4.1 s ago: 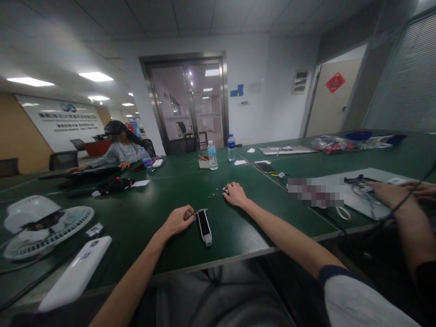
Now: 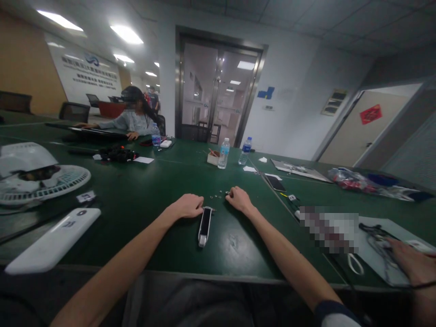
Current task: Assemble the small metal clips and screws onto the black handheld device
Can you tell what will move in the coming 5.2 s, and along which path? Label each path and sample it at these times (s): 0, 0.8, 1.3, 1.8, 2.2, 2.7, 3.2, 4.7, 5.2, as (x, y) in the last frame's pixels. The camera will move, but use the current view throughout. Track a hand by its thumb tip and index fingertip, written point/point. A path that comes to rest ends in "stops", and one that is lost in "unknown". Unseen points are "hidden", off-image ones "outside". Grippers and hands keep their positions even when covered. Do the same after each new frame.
small square metal clip: (229, 194) (217, 211) stops
right hand: (229, 197)/(231, 198) (216, 213)/(219, 215) (219, 210)/(219, 209) (222, 202)/(218, 201) (220, 198)/(218, 197) (221, 201)/(219, 202) (222, 207)/(223, 207) (215, 207)/(214, 207) (214, 199)/(208, 200)

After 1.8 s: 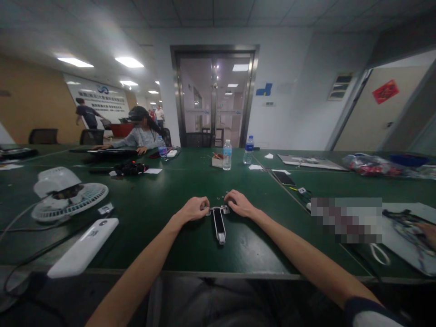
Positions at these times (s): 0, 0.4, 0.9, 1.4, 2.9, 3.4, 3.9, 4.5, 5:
left hand: (207, 209)/(208, 209) (204, 206)/(204, 207) (204, 207)/(205, 207) (207, 206)/(207, 206) (206, 208)/(209, 210) (206, 208)/(208, 209) (208, 204)/(209, 202) (213, 201)/(214, 201) (205, 206)/(204, 207)
right hand: (228, 202)/(225, 201) (227, 198)/(225, 197) (228, 201)/(226, 202) (229, 207)/(230, 207) (222, 207)/(221, 207) (221, 200)/(216, 201) (221, 198)/(219, 199) (215, 200)/(215, 200) (228, 202)/(226, 205)

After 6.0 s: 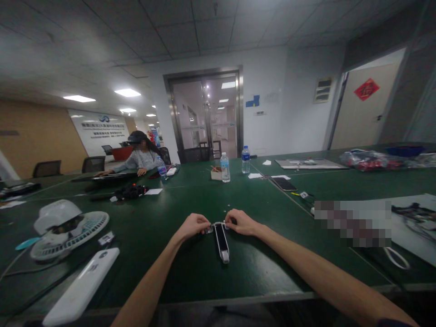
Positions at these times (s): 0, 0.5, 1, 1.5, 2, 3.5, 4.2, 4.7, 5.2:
right hand: (227, 225)/(227, 225) (227, 224)/(226, 225) (228, 213)/(225, 213) (227, 218)/(226, 218) (225, 224)/(223, 223) (224, 224)/(225, 223) (224, 220)/(224, 223) (225, 224)/(225, 223) (228, 230)/(228, 229)

